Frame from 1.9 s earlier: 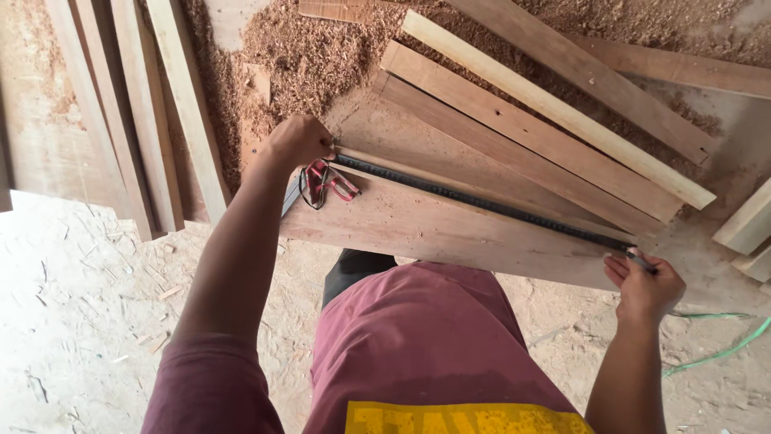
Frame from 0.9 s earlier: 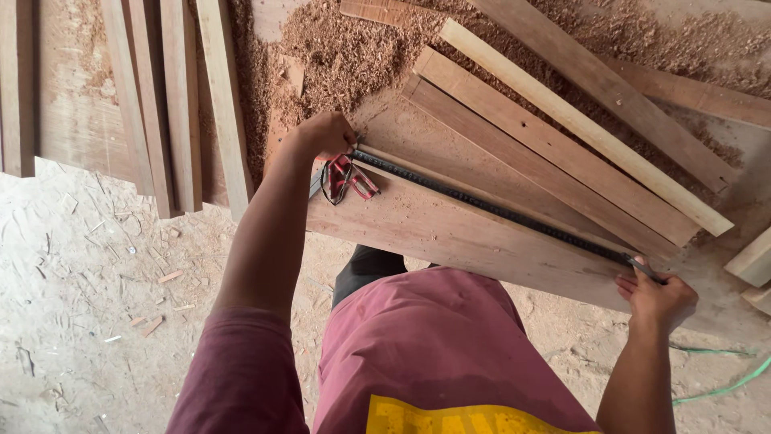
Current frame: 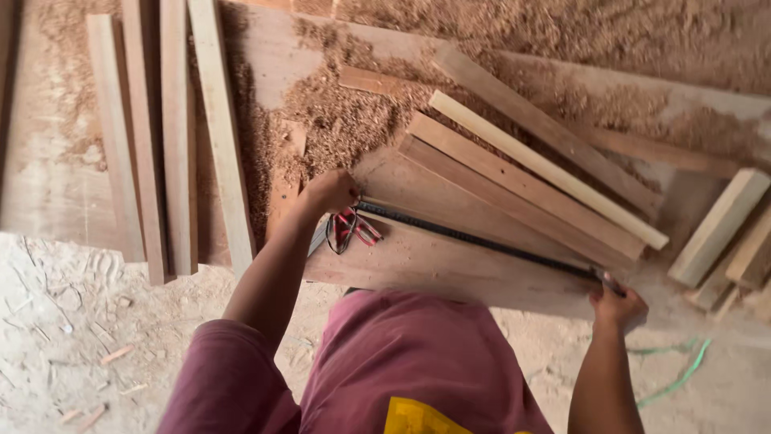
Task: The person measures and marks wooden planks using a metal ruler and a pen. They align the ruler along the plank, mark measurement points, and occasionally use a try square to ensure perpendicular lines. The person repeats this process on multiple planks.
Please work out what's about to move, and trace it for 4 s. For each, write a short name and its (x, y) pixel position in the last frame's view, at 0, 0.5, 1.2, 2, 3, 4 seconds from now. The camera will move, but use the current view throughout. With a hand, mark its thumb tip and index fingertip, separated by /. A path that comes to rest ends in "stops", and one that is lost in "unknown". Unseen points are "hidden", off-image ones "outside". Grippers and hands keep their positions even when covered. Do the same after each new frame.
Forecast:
gray pen with black cap: (608, 282) (605, 283) (603, 280) (603, 282) (578, 288) (441, 205)
right hand: (605, 266)/(607, 277) (605, 268)/(604, 279) (605, 264)/(605, 279) (608, 263)/(610, 275) (611, 261)/(631, 256) (401, 246)/(407, 232)

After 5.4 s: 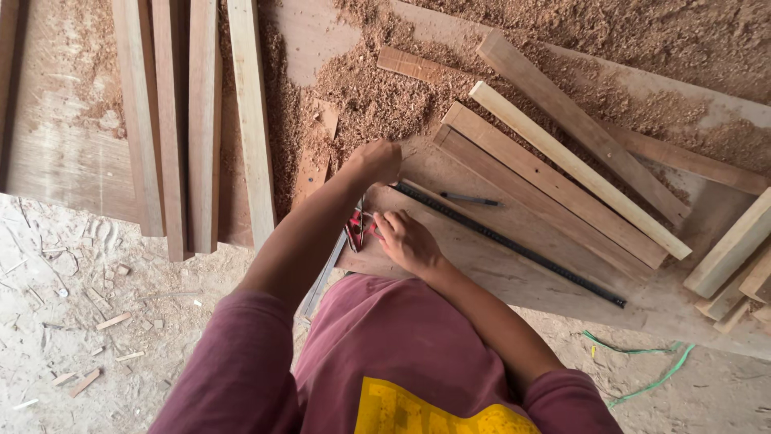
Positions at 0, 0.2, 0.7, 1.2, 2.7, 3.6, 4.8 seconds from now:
orange tape measure with black blade: (496, 237) (502, 237) (503, 234) (490, 231) (501, 247) (514, 255) (516, 258)
gray pen with black cap: (470, 199) (470, 199) (470, 199) hidden (427, 227) (462, 216) (454, 219)
red combination square with steel blade: (353, 235) (360, 235) (373, 233) (391, 234) stops
left hand: (396, 172)/(388, 171) (390, 174)/(384, 175) (395, 180)/(386, 179) (387, 182)/(387, 184) (385, 205)/(382, 207) (404, 214)/(403, 210) (395, 214)/(395, 215)
right hand: (383, 241)/(378, 213) (391, 245)/(386, 223) (401, 249)/(411, 236) (483, 202)/(490, 199) (440, 243)/(419, 230) (430, 211)/(434, 208) (425, 213)/(432, 221)

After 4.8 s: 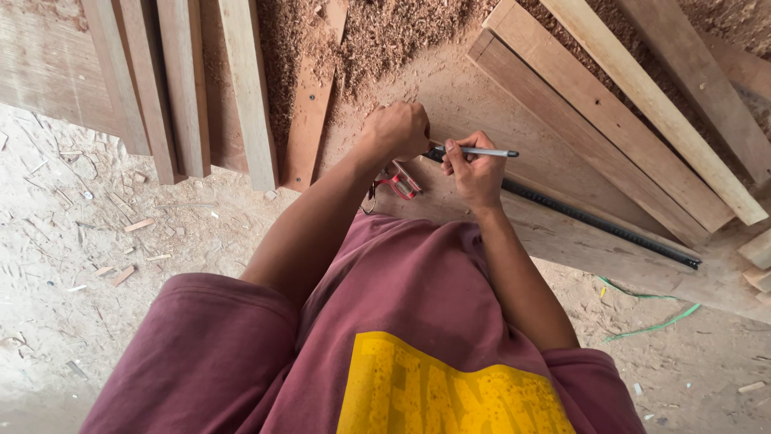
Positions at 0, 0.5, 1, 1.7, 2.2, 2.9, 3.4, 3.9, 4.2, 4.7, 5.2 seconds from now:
orange tape measure with black blade: (548, 201) (550, 203) (549, 201) (550, 202) (551, 202) (551, 203) (552, 203) (551, 203) (551, 202) (548, 198) (587, 211)
gray pen with black cap: (482, 151) (481, 152) (475, 175) (472, 175) (489, 162) (483, 151) (484, 152) (484, 151) (494, 154) (626, 244) (652, 243)
left hand: (413, 139)/(413, 140) (416, 141)/(414, 140) (419, 141)/(418, 146) (423, 144)/(421, 144) (420, 143)/(419, 140) (421, 144)/(420, 141) (422, 143)/(422, 140) (421, 142)/(421, 142) (421, 144)/(421, 142) (430, 139)/(428, 132) (486, 188)/(482, 188)
right hand: (448, 141)/(456, 151) (448, 141)/(456, 151) (444, 168)/(447, 164) (443, 164)/(449, 165) (458, 146)/(459, 151) (448, 140)/(456, 152) (449, 140)/(457, 153) (449, 141)/(456, 152) (464, 138)/(465, 144) (640, 215)/(651, 212) (660, 208)/(664, 210)

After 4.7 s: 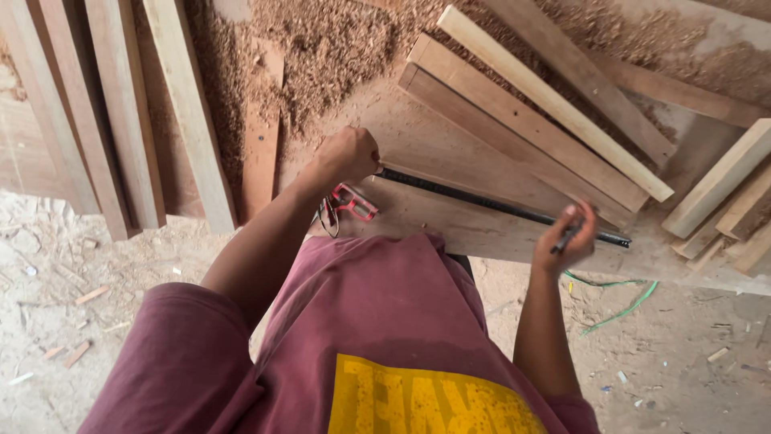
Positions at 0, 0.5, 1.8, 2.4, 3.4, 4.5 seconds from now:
orange tape measure with black blade: (492, 204) (527, 210) (488, 216) (487, 218) (468, 207) (461, 206)
gray pen with black cap: (566, 235) (588, 231) (632, 266) (620, 264) (609, 250) (620, 253)
left hand: (378, 165)/(376, 159) (434, 202)/(431, 203) (364, 178)/(360, 177) (346, 187)/(344, 188) (323, 173)/(311, 164) (322, 164)/(311, 156)
right hand: (572, 208)/(581, 204) (587, 200)/(592, 200) (633, 235)/(642, 244) (625, 238)/(627, 239) (603, 231)/(602, 231) (602, 232)/(597, 231)

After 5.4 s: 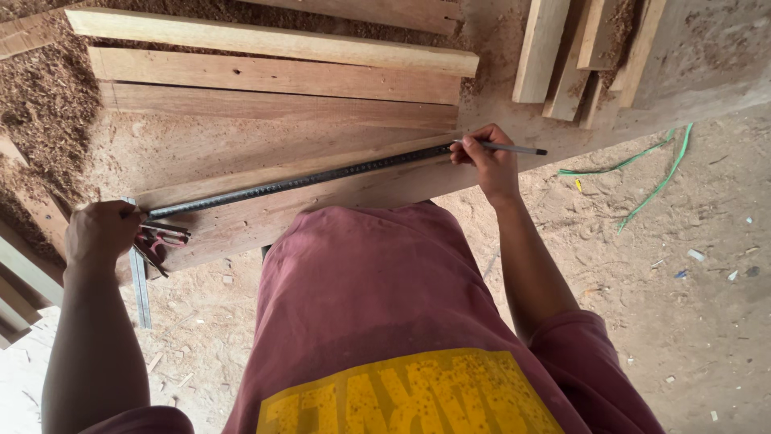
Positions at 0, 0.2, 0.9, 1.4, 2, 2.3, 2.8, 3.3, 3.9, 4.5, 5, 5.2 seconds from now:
orange tape measure with black blade: (293, 183) (293, 184) (296, 183) (291, 163) (268, 73) (237, 128) (261, 75) (343, 169) (329, 167) stops
gray pen with black cap: (504, 147) (506, 147) (522, 151) (492, 146) (444, 147) (353, 172) (386, 163) (474, 128) (493, 119) (492, 126) stops
left hand: (146, 212)/(140, 212) (146, 215)/(139, 213) (151, 214)/(143, 212) (142, 209)/(139, 205) (286, 160)/(297, 167) (338, 139)/(351, 135) (356, 149)/(363, 158) (264, 165)/(285, 154) (235, 177)/(265, 186) (267, 190)/(265, 160) (246, 188)/(257, 167) (250, 191)/(252, 168)
right hand: (468, 137)/(469, 141) (469, 135)/(471, 142) (484, 125)/(485, 126) (453, 125)/(470, 125) (398, 110)/(420, 64) (312, 170)/(320, 136) (357, 158)/(353, 152) (432, 159)/(435, 161) (458, 140)/(467, 148) (457, 144)/(466, 149) (449, 147)/(456, 152) (453, 146)/(459, 150)

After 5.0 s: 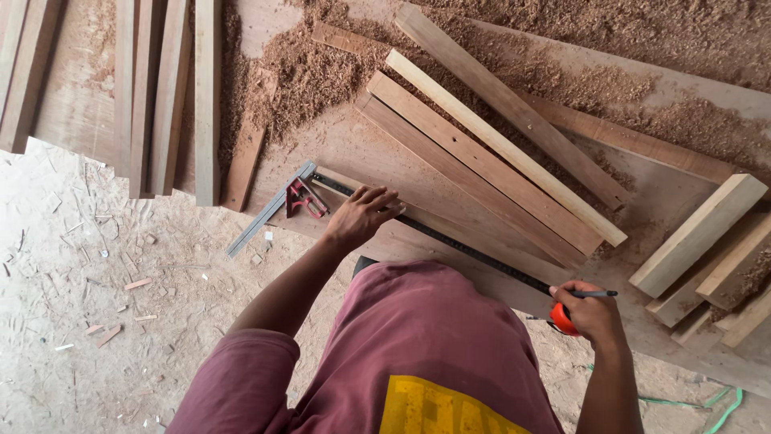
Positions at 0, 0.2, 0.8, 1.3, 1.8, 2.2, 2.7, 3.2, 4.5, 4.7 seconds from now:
gray pen with black cap: (590, 293) (595, 293) (626, 306) (613, 294) (600, 302) (606, 301) (607, 299) (596, 301) (589, 285) (596, 288)
left hand: (385, 215)/(404, 207) (389, 219)/(402, 205) (373, 221)/(392, 199) (364, 212)/(396, 209) (353, 202)/(380, 191) (372, 202)/(375, 180) (384, 215)/(371, 180) (382, 217)/(370, 183) stops
right hand: (554, 288)/(555, 295) (556, 289)/(557, 296) (589, 300)/(594, 302) (578, 289)/(589, 296) (568, 299)/(575, 305) (576, 291)/(580, 291) (571, 288)/(577, 291) (565, 292)/(574, 294) (561, 285)/(565, 287) (563, 286)/(568, 292)

